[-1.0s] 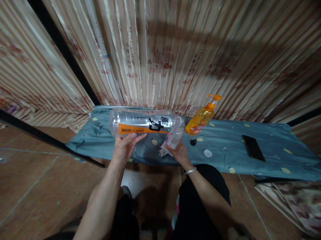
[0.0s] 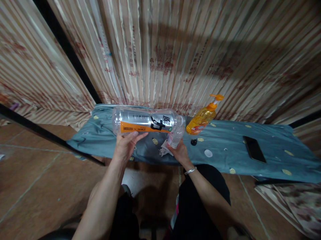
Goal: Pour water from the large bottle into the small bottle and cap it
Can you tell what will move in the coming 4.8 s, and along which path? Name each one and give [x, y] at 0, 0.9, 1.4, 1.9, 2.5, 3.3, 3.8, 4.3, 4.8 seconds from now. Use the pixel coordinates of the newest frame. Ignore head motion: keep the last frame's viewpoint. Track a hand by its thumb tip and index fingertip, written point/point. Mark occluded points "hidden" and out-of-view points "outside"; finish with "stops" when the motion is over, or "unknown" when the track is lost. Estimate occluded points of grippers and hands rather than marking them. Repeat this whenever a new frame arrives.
left hand: [139, 132]/[133, 123] [138, 131]/[132, 122] [139, 131]/[132, 119] [139, 131]/[131, 118] [138, 131]/[133, 122] [138, 131]/[131, 119] stops

